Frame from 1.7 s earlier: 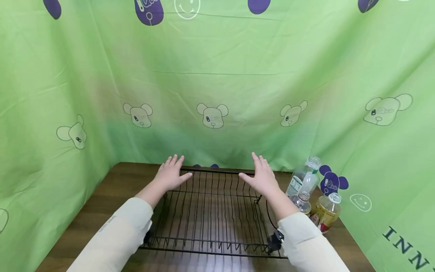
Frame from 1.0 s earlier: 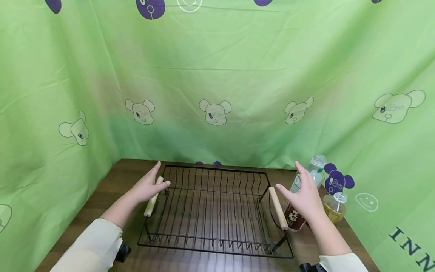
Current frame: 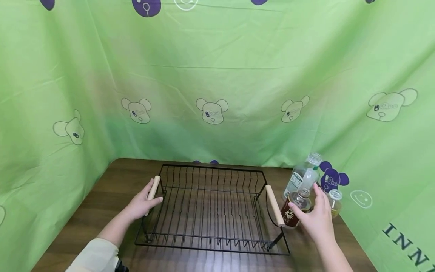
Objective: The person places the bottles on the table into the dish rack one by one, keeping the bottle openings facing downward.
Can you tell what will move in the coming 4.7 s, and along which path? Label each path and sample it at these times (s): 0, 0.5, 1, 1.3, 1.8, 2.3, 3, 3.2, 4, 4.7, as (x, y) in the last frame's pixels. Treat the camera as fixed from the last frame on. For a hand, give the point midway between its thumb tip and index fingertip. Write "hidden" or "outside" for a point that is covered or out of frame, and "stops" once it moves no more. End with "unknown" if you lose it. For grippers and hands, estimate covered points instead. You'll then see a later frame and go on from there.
bottle with dark brown label: (295, 209) (295, 209) (296, 207) (295, 207) (296, 205) (295, 190) (277, 175) (267, 176) (237, 182) (217, 193)
left hand: (169, 188) (169, 189) (166, 189) (166, 189) (166, 189) (166, 189) (167, 188) (167, 187) (200, 172) (225, 181)
right hand: (315, 194) (315, 203) (313, 203) (312, 203) (313, 201) (313, 183) (296, 165) (284, 165) (250, 172) (229, 184)

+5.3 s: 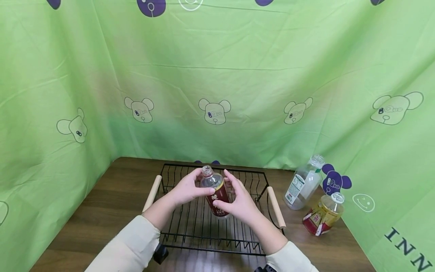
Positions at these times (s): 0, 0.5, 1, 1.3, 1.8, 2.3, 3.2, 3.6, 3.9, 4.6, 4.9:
bottle with dark brown label: (215, 193) (211, 180) (208, 173) (211, 173) (222, 176) (226, 179) (219, 173) (213, 172) (204, 174) (192, 181) (191, 184)
left hand: (224, 182) (210, 170) (204, 166) (208, 169) (219, 181) (223, 186) (218, 185) (191, 173) (172, 179) (168, 184) (168, 185)
right hand: (231, 185) (239, 185) (242, 183) (244, 180) (254, 173) (256, 171) (244, 163) (233, 160) (222, 160) (207, 166) (205, 168)

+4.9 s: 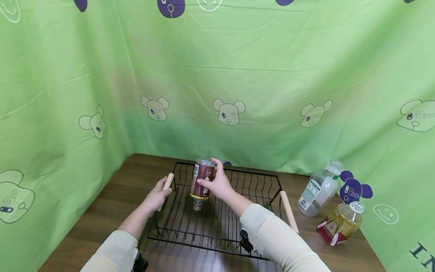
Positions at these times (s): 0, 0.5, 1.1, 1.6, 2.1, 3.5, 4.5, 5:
bottle with yellow and red label: (341, 224) (341, 224) (341, 224) (341, 224) (341, 224) (341, 224) (341, 223) (348, 208)
right hand: (217, 168) (217, 169) (217, 169) (221, 166) (259, 148) (375, 212) (364, 216) (372, 199)

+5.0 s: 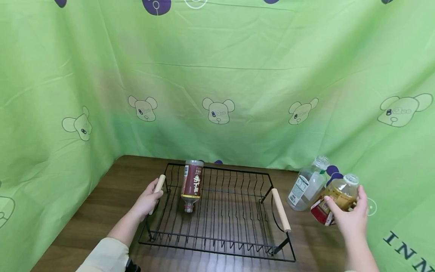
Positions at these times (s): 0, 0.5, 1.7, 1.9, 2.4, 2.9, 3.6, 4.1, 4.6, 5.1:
bottle with yellow and red label: (334, 200) (332, 178) (263, 158) (256, 160) (237, 166) (221, 177) (216, 182) (210, 173) (207, 165) (208, 165)
right hand: (356, 191) (354, 167) (283, 145) (275, 147) (252, 153) (235, 165) (229, 171) (236, 170) (238, 170) (240, 169)

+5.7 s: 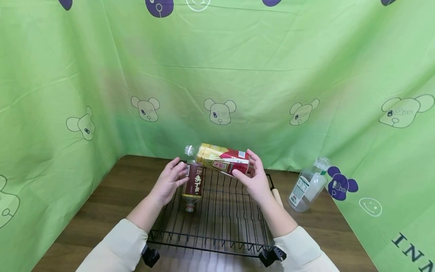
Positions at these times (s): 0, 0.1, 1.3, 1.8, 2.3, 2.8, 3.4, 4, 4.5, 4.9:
bottle with yellow and red label: (220, 159) (223, 158) (226, 180) (217, 183) stops
left hand: (192, 161) (187, 161) (173, 184) stops
right hand: (253, 160) (256, 158) (244, 156) (235, 162) (231, 165) (232, 166) (233, 166) (241, 160) (274, 152) (301, 153)

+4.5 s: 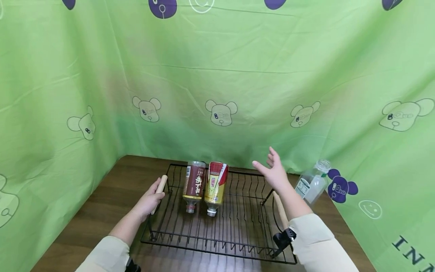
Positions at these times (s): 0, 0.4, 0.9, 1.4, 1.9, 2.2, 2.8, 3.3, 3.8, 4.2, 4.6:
clear bottle with white and green label: (312, 184) (312, 184) (312, 184) (312, 184) (310, 187) (309, 187) (310, 188) (315, 171) (307, 157) (290, 156) (272, 163)
right hand: (275, 153) (303, 155) (332, 170) (334, 181) (331, 181) (329, 182) (330, 180) (336, 164) (330, 149) (313, 148) (293, 154)

